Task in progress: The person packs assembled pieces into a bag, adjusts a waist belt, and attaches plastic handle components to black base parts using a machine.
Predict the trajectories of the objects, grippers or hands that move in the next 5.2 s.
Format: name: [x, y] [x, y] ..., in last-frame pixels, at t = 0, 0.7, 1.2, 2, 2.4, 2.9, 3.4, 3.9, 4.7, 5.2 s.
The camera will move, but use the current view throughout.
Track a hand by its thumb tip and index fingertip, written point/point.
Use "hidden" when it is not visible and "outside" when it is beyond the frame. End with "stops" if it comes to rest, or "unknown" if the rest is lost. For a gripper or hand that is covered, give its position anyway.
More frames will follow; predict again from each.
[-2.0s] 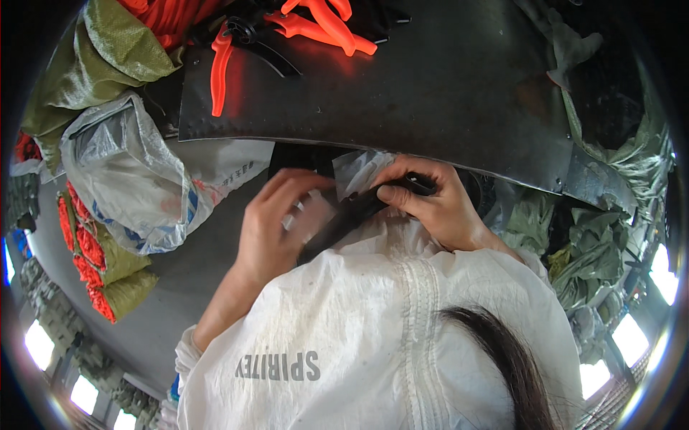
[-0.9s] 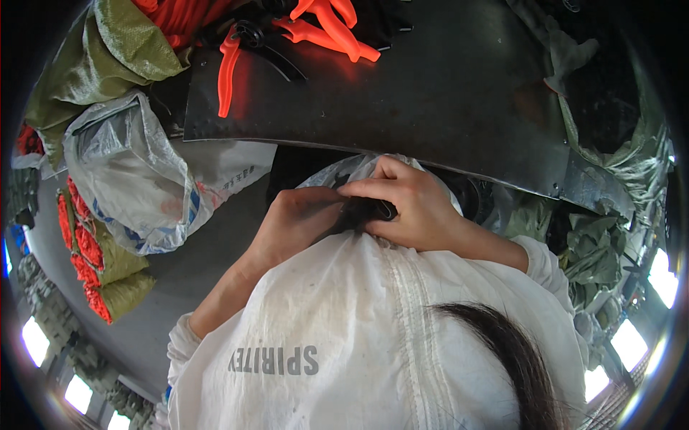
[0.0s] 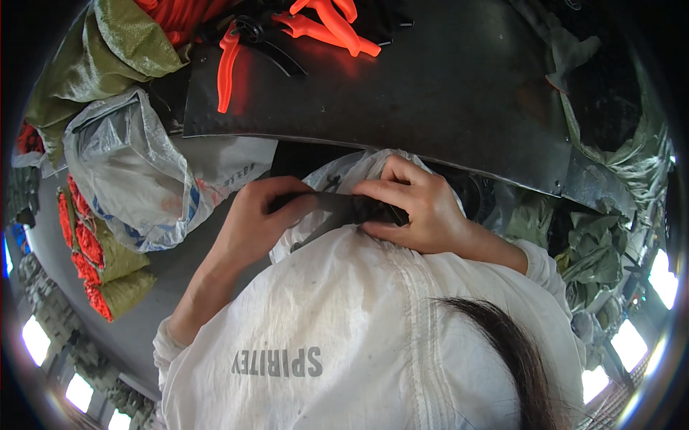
left hand: [305, 204]/[308, 198] [270, 230]/[270, 216] [354, 209]/[345, 186] [157, 177]/[161, 161] [321, 172]/[317, 145] unknown
right hand: [368, 228]/[359, 194] [363, 231]/[354, 192] [374, 227]/[364, 185] [426, 219]/[420, 194] [501, 207]/[480, 197] [522, 275]/[514, 264] [590, 199]/[579, 170] [447, 204]/[434, 195] [429, 221]/[424, 206] [424, 215]/[412, 196]

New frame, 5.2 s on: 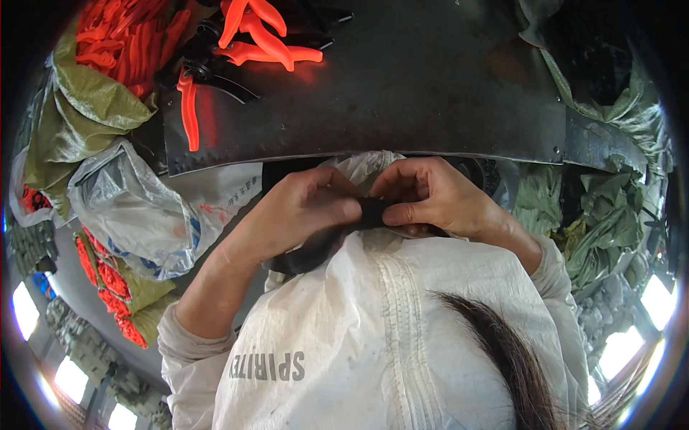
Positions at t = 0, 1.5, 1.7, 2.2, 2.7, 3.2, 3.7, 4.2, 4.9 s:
left hand: [356, 214]/[348, 200] [223, 221]/[221, 212] [283, 267]/[275, 249] [288, 253]/[287, 225] [289, 249]/[291, 234] [287, 256]/[281, 241] [291, 270]/[280, 249] [287, 268]/[276, 245] [291, 269]/[280, 226]
right hand: [385, 221]/[375, 201] [277, 256]/[272, 244] [263, 206]/[267, 206] [247, 246]/[249, 246] [245, 220]/[243, 210] [288, 191]/[284, 184] [301, 223]/[301, 207] [305, 223]/[298, 210] [296, 227]/[287, 215]

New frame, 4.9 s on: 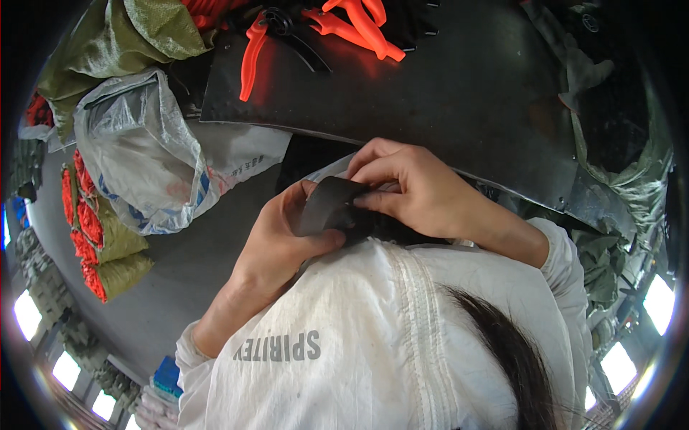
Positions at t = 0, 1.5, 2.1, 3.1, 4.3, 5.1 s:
left hand: [345, 243]/[338, 199] [334, 227]/[328, 191] [341, 230]/[345, 203] [350, 178]/[344, 167] [342, 233]/[343, 219] [246, 215]/[250, 210]
right hand: [359, 203]/[347, 190] [359, 188]/[355, 182] [471, 70]/[474, 74] [373, 217]/[374, 203] [352, 111]/[369, 150] [516, 82]/[505, 72]

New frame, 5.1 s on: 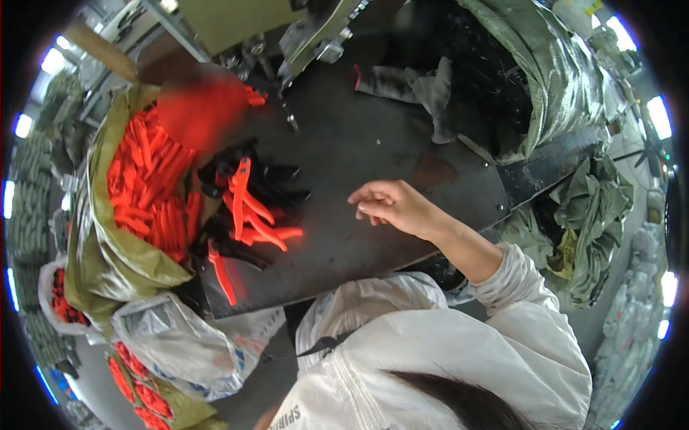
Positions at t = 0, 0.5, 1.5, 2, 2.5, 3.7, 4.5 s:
left hand: [273, 369]/[274, 365] [281, 361]/[280, 353] [400, 173]/[398, 169] [388, 244]/[390, 240] [348, 327]/[353, 310] [402, 195]/[391, 198] [421, 193]/[418, 187]
right hand: [360, 208]/[352, 203] [449, 135]/[449, 117] [401, 153]/[371, 143] [334, 184]/[303, 183] [337, 134]/[319, 110] [362, 77]/[347, 79] [346, 117]/[355, 93]

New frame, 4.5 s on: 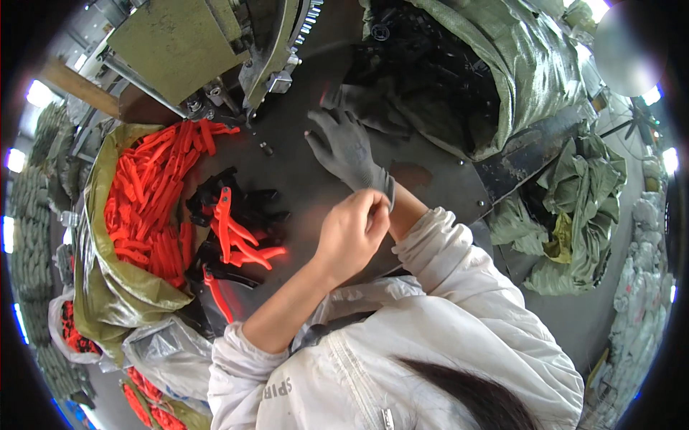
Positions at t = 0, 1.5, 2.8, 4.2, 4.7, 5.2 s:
bunch of assembled red and black pieces: [231, 236] [231, 236] [231, 236] [231, 236] [231, 236] [191, 208]
left hand: [380, 208]/[377, 203] [259, 187]/[275, 166] [207, 191]/[214, 188] [119, 172]/[125, 155] [112, 224]/[119, 193] [173, 247]/[176, 244]
right hand: [311, 142]/[316, 117] [252, 257]/[245, 249] [215, 293]/[206, 286] [163, 243]/[159, 237] [199, 259]/[193, 250] [192, 195]/[194, 169]

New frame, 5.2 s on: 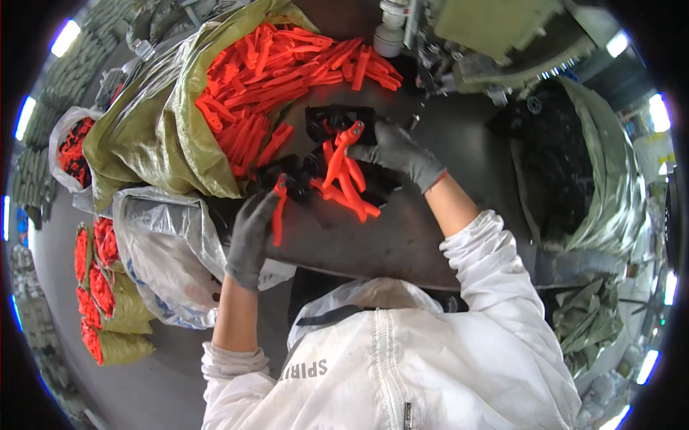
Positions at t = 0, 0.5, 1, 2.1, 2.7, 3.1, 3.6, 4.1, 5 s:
bunch of assembled red and black pieces: [336, 167] [241, 183] [154, 262] hidden hidden hidden hidden hidden hidden
red plastic handle: hidden hidden hidden [338, 130] [364, 110] [371, 116] [375, 123] [378, 133] [328, 182]
black plastic base part: hidden hidden hidden [518, 143] [466, 106] [431, 89] [415, 94] [419, 102] [379, 141]
red plastic handle: hidden hidden hidden hidden hidden hidden hidden [272, 90] [351, 125]
left hand: [275, 196]/[278, 192] [253, 221]/[227, 199] [164, 292]/[165, 286] [349, 131]/[346, 139] [376, 99]/[379, 111] [387, 100]/[389, 111] [271, 94]/[266, 81] [262, 103]/[259, 89] [350, 125]/[354, 134]
right hand: [351, 153]/[364, 120] [253, 204]/[257, 156] [185, 272]/[177, 247] [535, 161]/[531, 147] [454, 129]/[454, 110] [416, 119]/[413, 102] [406, 124]/[406, 113] [408, 131]/[405, 123] [509, 143]/[515, 140]

